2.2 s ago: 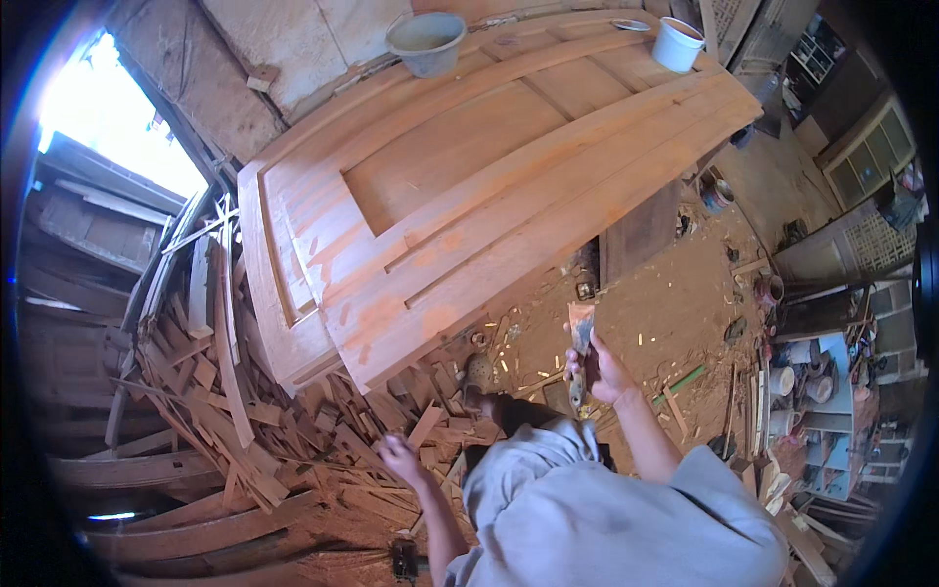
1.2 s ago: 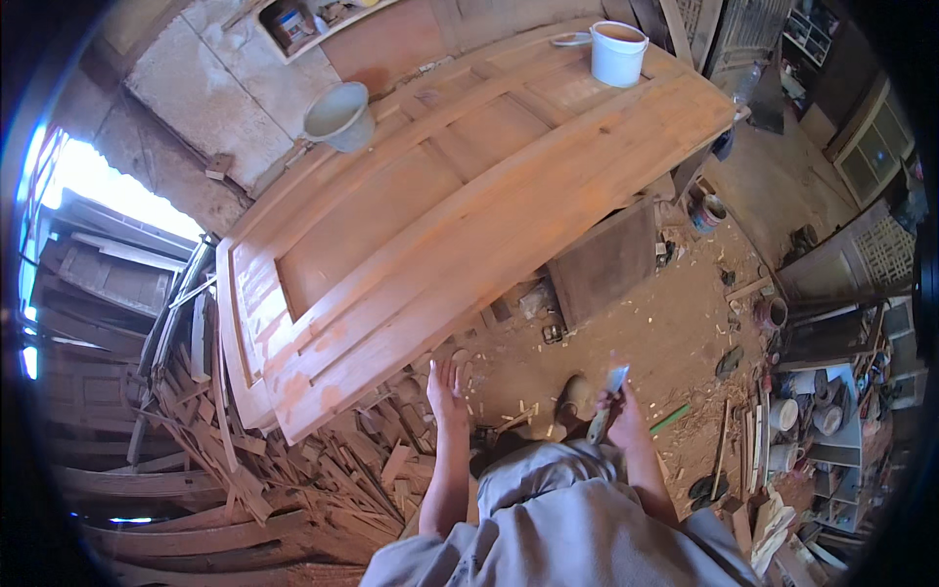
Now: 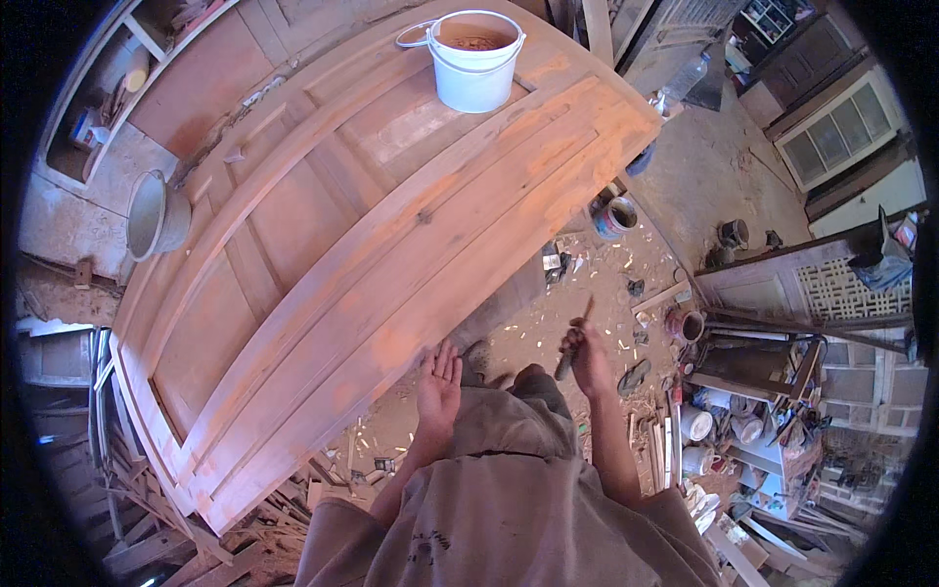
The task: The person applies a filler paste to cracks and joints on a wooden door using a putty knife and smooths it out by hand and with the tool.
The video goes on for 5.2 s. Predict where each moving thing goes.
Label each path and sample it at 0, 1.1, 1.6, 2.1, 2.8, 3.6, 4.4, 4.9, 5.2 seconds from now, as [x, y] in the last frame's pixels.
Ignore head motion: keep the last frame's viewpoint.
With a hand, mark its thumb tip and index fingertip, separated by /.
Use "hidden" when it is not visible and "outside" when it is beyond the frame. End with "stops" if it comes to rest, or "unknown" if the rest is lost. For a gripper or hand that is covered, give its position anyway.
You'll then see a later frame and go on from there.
putty knife: [575, 339] [534, 279] [585, 284] [554, 244] [523, 271] [566, 128] [511, 37] [488, 45] [498, 37]
left hand: [427, 356]/[438, 344] [436, 357]/[437, 344] [477, 323]/[482, 307] [489, 302]/[493, 284] [476, 308]/[488, 290] [475, 263]/[460, 254] [496, 249]/[473, 242] [505, 250]/[468, 249] [499, 250]/[456, 257]
right hand: [589, 321]/[570, 323] [522, 280]/[534, 275] [589, 282]/[582, 279] [551, 244]/[542, 238] [526, 270]/[515, 266] [564, 135]/[553, 121] [540, 39]/[524, 34] [497, 42]/[487, 49] [511, 28]/[505, 37]

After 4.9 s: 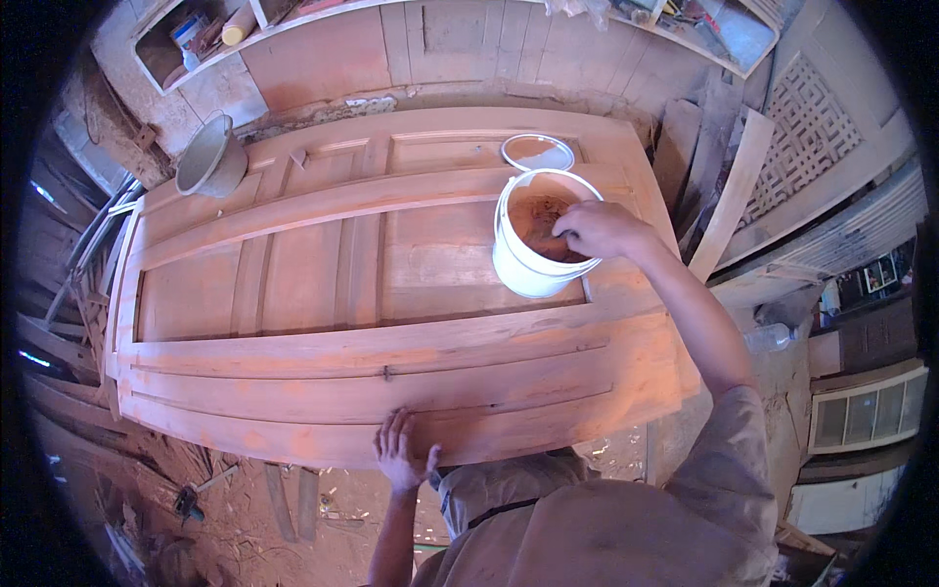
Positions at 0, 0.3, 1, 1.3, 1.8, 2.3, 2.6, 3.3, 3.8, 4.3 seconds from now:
putty knife: [563, 235] [580, 233] [557, 233] [547, 234] [582, 214] [612, 205] [583, 215] [590, 237] [628, 374] [703, 420]
left hand: [440, 442]/[411, 418] [428, 445]/[394, 420] [420, 437]/[386, 416] [417, 434]/[387, 413] [408, 433]/[383, 414] [411, 433]/[384, 415] [410, 429]/[386, 414] [405, 433]/[385, 420] [403, 429]/[386, 416] [570, 454]/[573, 449]
right hand: [574, 238]/[561, 238] [599, 232]/[588, 235] [564, 228]/[562, 230] [565, 223]/[562, 226] [596, 214]/[580, 213] [623, 199]/[618, 223] [598, 227]/[607, 215] [603, 235]/[570, 231] [640, 385]/[618, 357] [709, 412]/[693, 418]

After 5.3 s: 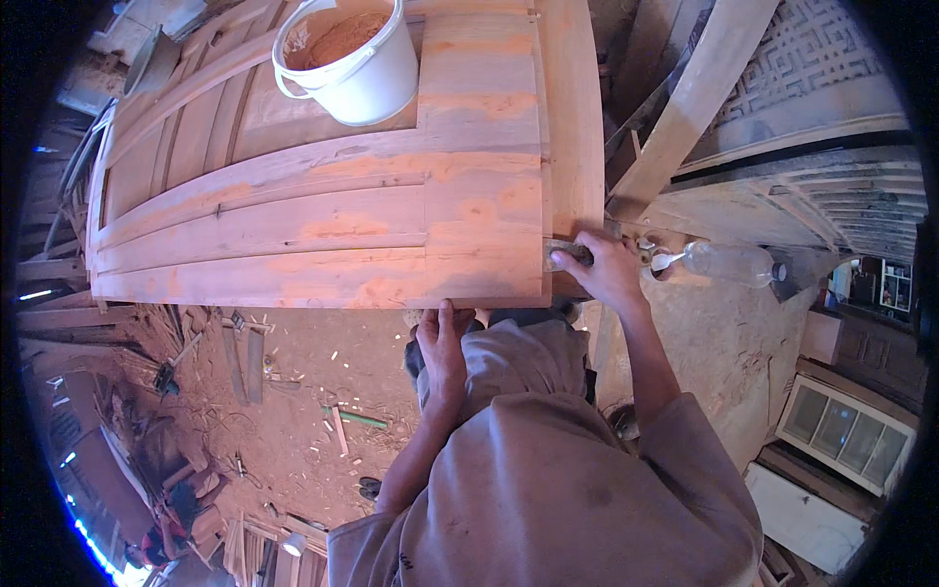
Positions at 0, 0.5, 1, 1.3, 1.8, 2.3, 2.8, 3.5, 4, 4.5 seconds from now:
putty knife: [578, 252] [585, 244] [613, 219] [595, 242] [575, 249] [576, 252] [591, 237] [612, 237] [585, 268] [585, 268]
right hand: [555, 258]/[580, 251] [564, 247]/[589, 242] [600, 224]/[618, 212] [591, 254]/[586, 222] [572, 265]/[564, 231] [568, 265]/[563, 233] [590, 255]/[580, 223] [596, 248]/[590, 224] [572, 285]/[566, 250] [569, 288]/[564, 252]

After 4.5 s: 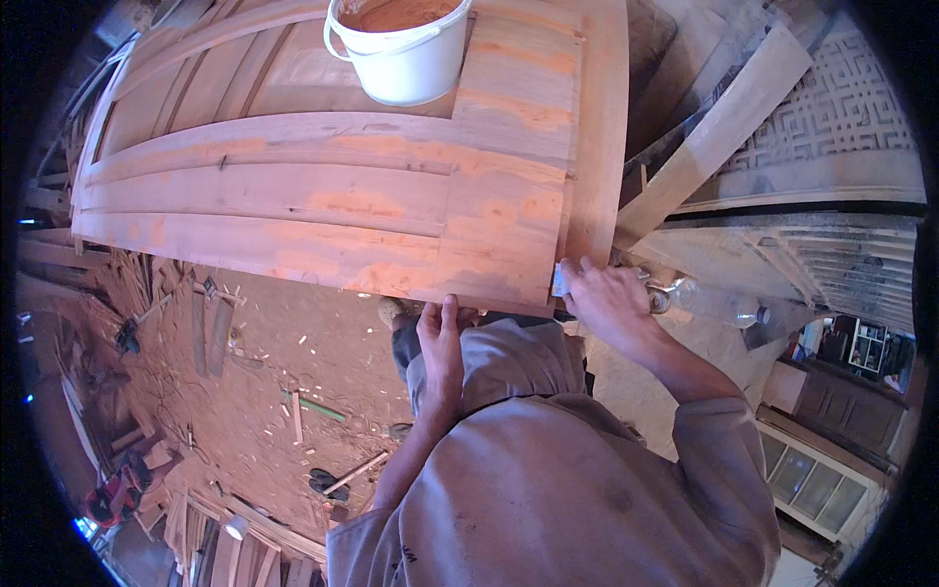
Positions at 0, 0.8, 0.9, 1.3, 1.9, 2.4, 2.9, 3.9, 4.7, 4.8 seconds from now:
putty knife: [588, 285] [594, 190] [594, 190] [621, 188] [595, 188] [598, 190] [601, 192] [601, 175] [629, 86] [621, 76]
left hand: [447, 296]/[459, 294] [440, 301]/[448, 295] [440, 301]/[448, 295] [440, 303]/[446, 295] [443, 302]/[450, 297] [445, 304]/[450, 295] [444, 303]/[451, 297] [445, 305]/[451, 300] [438, 312]/[443, 308] [438, 313]/[444, 312]
right hand: [570, 301]/[570, 266] [586, 199]/[579, 166] [585, 198]/[579, 166] [613, 201]/[607, 171] [585, 201]/[582, 173] [582, 201]/[581, 172] [587, 200]/[583, 176] [584, 186]/[583, 164] [617, 91]/[614, 68] [610, 80]/[608, 59]

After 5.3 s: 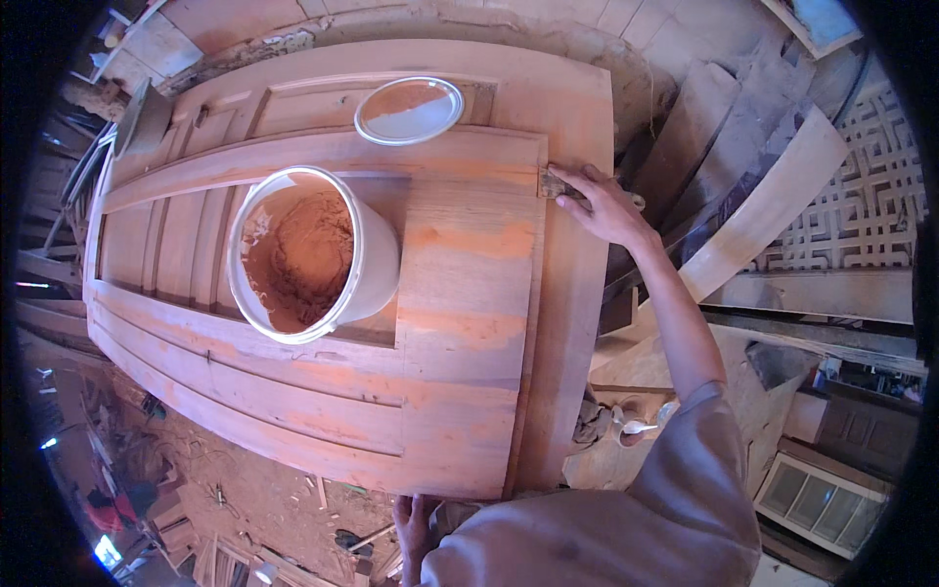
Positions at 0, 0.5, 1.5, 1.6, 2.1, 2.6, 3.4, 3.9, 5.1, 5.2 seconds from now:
right hand: [562, 201]/[555, 170] [565, 199]/[558, 171] [563, 186]/[556, 162] [561, 182]/[556, 162] [580, 201]/[575, 180] [567, 205]/[559, 182] [563, 214]/[556, 185] [574, 215]/[568, 186] [572, 196]/[562, 174] [569, 195]/[559, 174]

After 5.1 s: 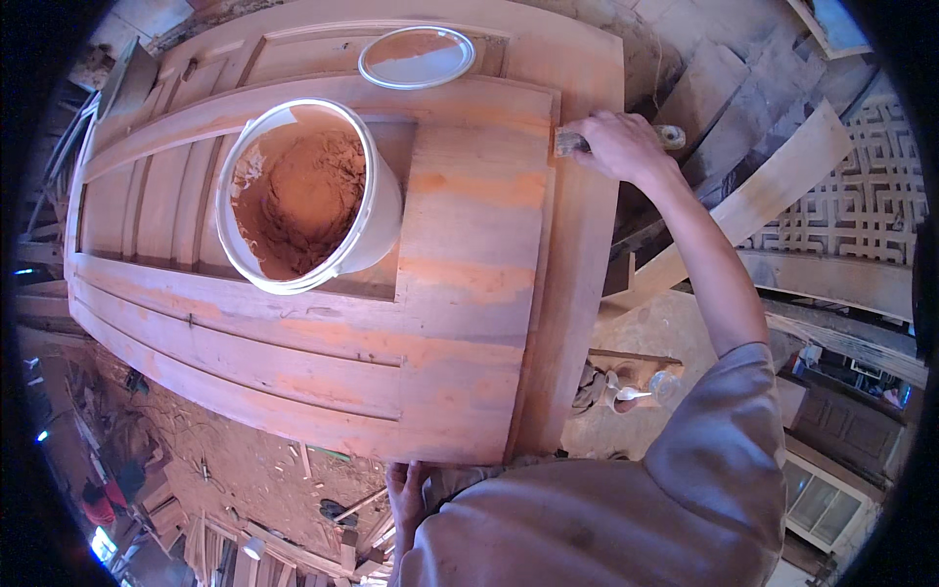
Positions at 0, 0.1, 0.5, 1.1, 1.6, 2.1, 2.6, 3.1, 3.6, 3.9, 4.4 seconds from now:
putty knife: [587, 142] [585, 143] [586, 135] [586, 162] [594, 177] [602, 179] [583, 173] [591, 166] [610, 160] [592, 156] [604, 155]
right hand: [582, 152]/[571, 131] [578, 152]/[568, 131] [574, 151]/[574, 136] [574, 172]/[568, 147] [584, 189]/[580, 158] [591, 189]/[587, 158] [571, 190]/[563, 162] [582, 179]/[578, 157] [583, 172]/[578, 150] [579, 164]/[575, 136] [591, 166]/[584, 136]

